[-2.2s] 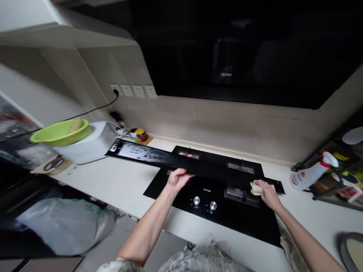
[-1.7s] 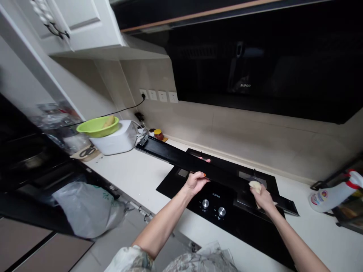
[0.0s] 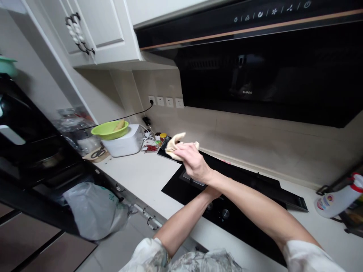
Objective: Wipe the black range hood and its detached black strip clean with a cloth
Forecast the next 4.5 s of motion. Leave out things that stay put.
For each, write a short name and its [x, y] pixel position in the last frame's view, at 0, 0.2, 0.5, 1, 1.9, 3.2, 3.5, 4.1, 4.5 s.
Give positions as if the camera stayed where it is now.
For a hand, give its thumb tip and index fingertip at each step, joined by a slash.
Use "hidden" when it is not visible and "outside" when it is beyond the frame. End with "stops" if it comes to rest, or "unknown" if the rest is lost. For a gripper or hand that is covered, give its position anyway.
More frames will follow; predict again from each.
long black range hood strip: hidden hidden [245, 182] [242, 183] [246, 190] [249, 190] [246, 189] [240, 186] [238, 185]
cream wiping cloth: [176, 145] [161, 143] [189, 131] [206, 151] [190, 140] [197, 142] [218, 159] [236, 175] [284, 214]
right hand: [183, 156]/[170, 154] [168, 147]/[158, 147] [194, 136]/[187, 133] [213, 153]/[208, 152] [189, 142]/[191, 142] [202, 148]/[202, 149] [221, 160]/[219, 161] [239, 179]/[237, 180] [281, 211]/[280, 214]

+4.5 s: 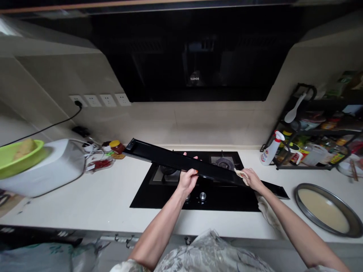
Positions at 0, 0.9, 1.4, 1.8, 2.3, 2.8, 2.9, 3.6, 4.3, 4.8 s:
long black range hood strip: [204, 169] [204, 166] [211, 171] [206, 170] [207, 172] [185, 169] [187, 170] [185, 172] [186, 173] [180, 174]
cream wiping cloth: [243, 176] [186, 156] [139, 138] [183, 152] [221, 174] [258, 184] [259, 185] [251, 177] [257, 180] [247, 179]
left hand: [197, 171]/[188, 153] [203, 172]/[199, 166] [210, 170]/[204, 162] [198, 171]/[196, 162] [191, 170]/[188, 157] [179, 171]/[175, 158] [178, 171]/[175, 159] [176, 173]/[172, 162] [177, 176]/[172, 163] [177, 179]/[171, 167]
right hand: [241, 174]/[241, 177] [190, 155]/[191, 157] [138, 140]/[141, 140] [186, 154]/[185, 153] [223, 172]/[221, 172] [266, 182]/[266, 180] [265, 184]/[267, 184] [250, 180]/[249, 178] [255, 182]/[261, 180] [246, 178]/[250, 177]

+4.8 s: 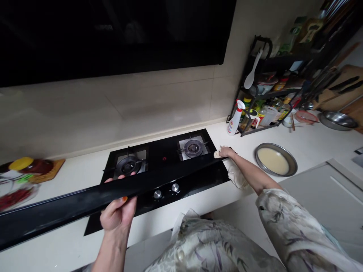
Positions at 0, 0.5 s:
cream wiping cloth: [218, 154] [182, 166]
right hand: [216, 154]/[220, 152] [184, 165]/[188, 165]

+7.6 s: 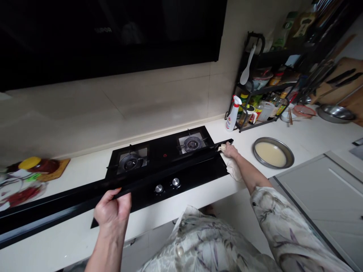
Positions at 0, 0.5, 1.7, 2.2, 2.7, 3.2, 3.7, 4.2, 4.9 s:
long black range hood strip: [130, 184] [128, 185] [146, 172] [141, 172] [142, 171] [139, 172] [141, 170] [138, 174] [147, 174]
cream wiping cloth: [223, 148] [208, 151] [119, 198] [179, 159] [169, 161] [166, 162] [169, 160] [174, 158] [96, 226]
left hand: [121, 187]/[113, 173] [123, 185]/[116, 172] [77, 199]/[106, 195] [79, 198]/[93, 188] [86, 193]/[97, 183] [89, 191]/[102, 181] [94, 188]/[108, 183] outside/[26, 218] [37, 235]/[68, 206]
right hand: [222, 151]/[226, 146] [210, 157]/[210, 148] [131, 205]/[116, 197] [183, 162]/[176, 157] [172, 164]/[166, 162] [174, 163]/[168, 160] [174, 162]/[169, 160] [175, 162]/[174, 161] [110, 233]/[88, 227]

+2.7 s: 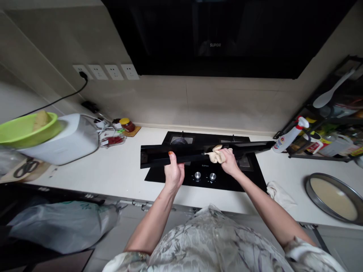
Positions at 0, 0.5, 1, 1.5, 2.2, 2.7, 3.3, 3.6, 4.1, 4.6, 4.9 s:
long black range hood strip: [203, 153] [201, 152] [203, 151] [208, 152] [213, 155] [215, 151] [217, 152] [218, 150] [214, 147] stops
cream wiping cloth: [217, 155] [214, 154] [216, 154] [221, 154] [172, 176] [176, 171] [177, 173] [178, 171] [223, 157] [186, 164] [191, 162]
left hand: [169, 152]/[174, 148] [170, 151]/[177, 148] [173, 150]/[180, 151] [133, 162]/[145, 151] [151, 162]/[158, 155] [157, 160]/[159, 152] [163, 159]/[162, 152] [162, 158]/[161, 152] [157, 155]/[156, 149] [160, 154]/[160, 150] [160, 155]/[158, 150]
right hand: [219, 158]/[214, 154] [220, 158]/[215, 154] [221, 157]/[216, 154] [222, 158]/[219, 156] [180, 185]/[166, 174] [191, 177]/[170, 163] [184, 181]/[167, 175] [191, 177]/[170, 165] [231, 161]/[218, 151] [194, 169]/[184, 158] [200, 166]/[190, 155]

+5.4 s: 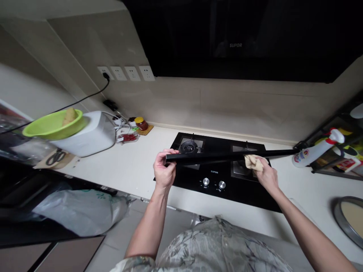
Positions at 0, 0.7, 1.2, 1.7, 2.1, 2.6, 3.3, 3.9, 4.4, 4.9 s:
long black range hood strip: [227, 157] [232, 160] [230, 165] [233, 167] [232, 164] [232, 164] [231, 165] [232, 167] [229, 164] [228, 162]
cream wiping cloth: [254, 162] [171, 170] [182, 175] [197, 165] [185, 161] [167, 162] [196, 167] [187, 164] [178, 164] [164, 163]
left hand: [179, 160]/[170, 157] [172, 161]/[167, 157] [179, 170]/[168, 161] [181, 169]/[169, 163] [179, 165]/[169, 162] unknown
right hand: [255, 165]/[254, 158] [177, 177]/[168, 163] [190, 179]/[182, 170] [196, 171]/[197, 171] [186, 166]/[191, 167] [177, 165]/[173, 167] [197, 173]/[190, 167] [186, 164]/[182, 165] [182, 163]/[177, 165] [175, 164]/[171, 167]

